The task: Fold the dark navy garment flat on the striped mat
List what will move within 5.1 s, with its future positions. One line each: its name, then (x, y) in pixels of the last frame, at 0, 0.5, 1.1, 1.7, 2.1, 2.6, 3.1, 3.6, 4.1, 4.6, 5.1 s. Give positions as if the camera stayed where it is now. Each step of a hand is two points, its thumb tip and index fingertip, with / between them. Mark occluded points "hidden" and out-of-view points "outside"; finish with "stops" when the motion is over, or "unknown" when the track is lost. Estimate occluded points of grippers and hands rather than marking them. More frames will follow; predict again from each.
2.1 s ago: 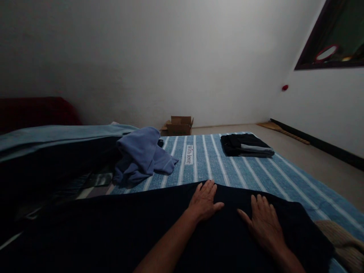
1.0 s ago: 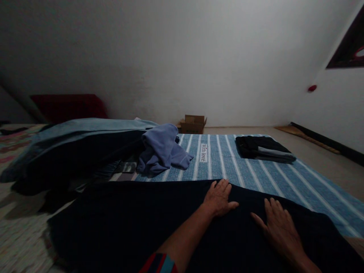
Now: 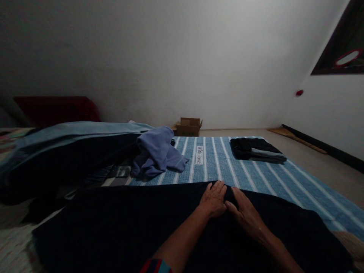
dark navy trousers: (188, 227) (188, 227) (193, 220) (192, 219) (194, 217) (196, 214) stops
left hand: (231, 203)/(227, 187) (229, 204)/(231, 188) (215, 188)/(221, 177) (198, 185)/(200, 183) (196, 182)/(197, 183) (203, 183)/(205, 182) (206, 182)/(207, 186) (203, 180)/(205, 182) stops
right hand: (227, 202)/(230, 189) (215, 190)/(216, 178) (216, 189)/(214, 179) (209, 196)/(214, 183) (210, 196)/(215, 183) (209, 195)/(215, 183) (210, 195)/(214, 183) (209, 196)/(211, 182) (206, 195)/(210, 182) stops

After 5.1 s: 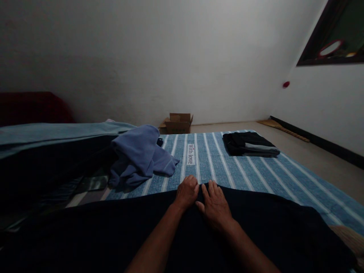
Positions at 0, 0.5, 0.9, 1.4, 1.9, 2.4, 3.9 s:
left hand: (196, 185)/(198, 188) (185, 192)/(186, 191) (181, 191)/(181, 195) (181, 190)/(180, 192) (182, 188)/(179, 191) (178, 184)/(178, 188) (188, 204)/(198, 195)

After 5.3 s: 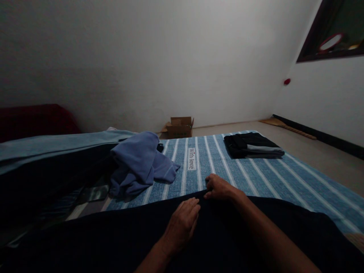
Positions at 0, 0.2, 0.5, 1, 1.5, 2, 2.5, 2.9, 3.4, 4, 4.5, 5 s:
dark navy trousers: (193, 235) (193, 235) (193, 235) (191, 234) (190, 235) (184, 261) stops
left hand: (193, 215)/(201, 208) (197, 219)/(206, 211) (208, 230)/(215, 215) (207, 232)/(208, 206) (209, 231)/(206, 203) (210, 230)/(207, 201) (201, 233)/(196, 205) (201, 232)/(192, 206) (201, 231)/(192, 206) (194, 219)/(190, 199) (193, 214)/(190, 194) (194, 213)/(190, 194)
right hand: (205, 198)/(210, 196) (205, 197)/(210, 195) (206, 195)/(210, 196) (206, 195)/(208, 196) (206, 191)/(210, 192) (204, 207)/(201, 206) (203, 218)/(202, 203) (204, 221)/(204, 204) (202, 224)/(202, 206) (188, 238)/(197, 205) (189, 240)/(199, 206) (189, 239)/(200, 206)

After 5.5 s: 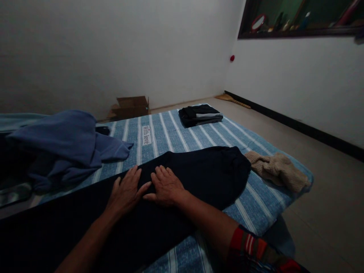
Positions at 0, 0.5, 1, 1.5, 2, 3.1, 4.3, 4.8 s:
left hand: (146, 183)/(140, 171) (145, 189)/(139, 176) (144, 194)/(138, 181) (137, 204)/(127, 190) (147, 188)/(152, 175) stops
right hand: (141, 197)/(152, 174) (142, 198)/(152, 174) (141, 201)/(151, 177) (141, 203)/(150, 179) (142, 204)/(152, 178) (142, 204)/(157, 177) (143, 203)/(158, 177) (146, 205)/(160, 178)

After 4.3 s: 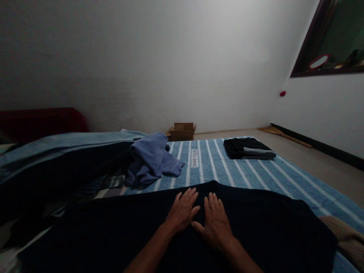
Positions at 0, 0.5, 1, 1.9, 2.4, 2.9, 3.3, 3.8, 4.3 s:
dark navy trousers: (187, 231) (187, 231) (187, 231) (187, 231) (187, 231) (187, 231) (187, 231) (189, 239) (179, 248)
right hand: (193, 221)/(205, 199) (194, 224)/(206, 201) (194, 226)/(207, 202) (196, 231)/(209, 205) (196, 232)/(208, 205) (155, 235)/(168, 207) (152, 236)/(164, 210) (143, 237)/(155, 208) (139, 235)/(154, 206)

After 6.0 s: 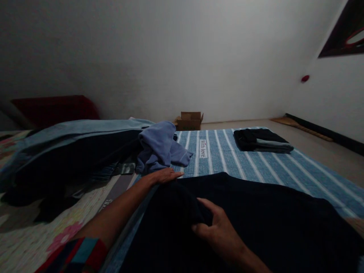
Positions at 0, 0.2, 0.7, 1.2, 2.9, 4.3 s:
dark navy trousers: (227, 220) (230, 220) (230, 229) (229, 228) (225, 223) (231, 226)
left hand: (184, 173)/(172, 185) (184, 172)/(171, 184) (188, 173)/(177, 183) (188, 169)/(178, 178) (187, 171)/(181, 176) (204, 251)/(208, 221)
right hand: (194, 229)/(188, 202) (197, 227)/(192, 203) (210, 222)/(210, 206) (219, 217)/(221, 195) (231, 223)/(228, 205) (207, 254)/(214, 209)

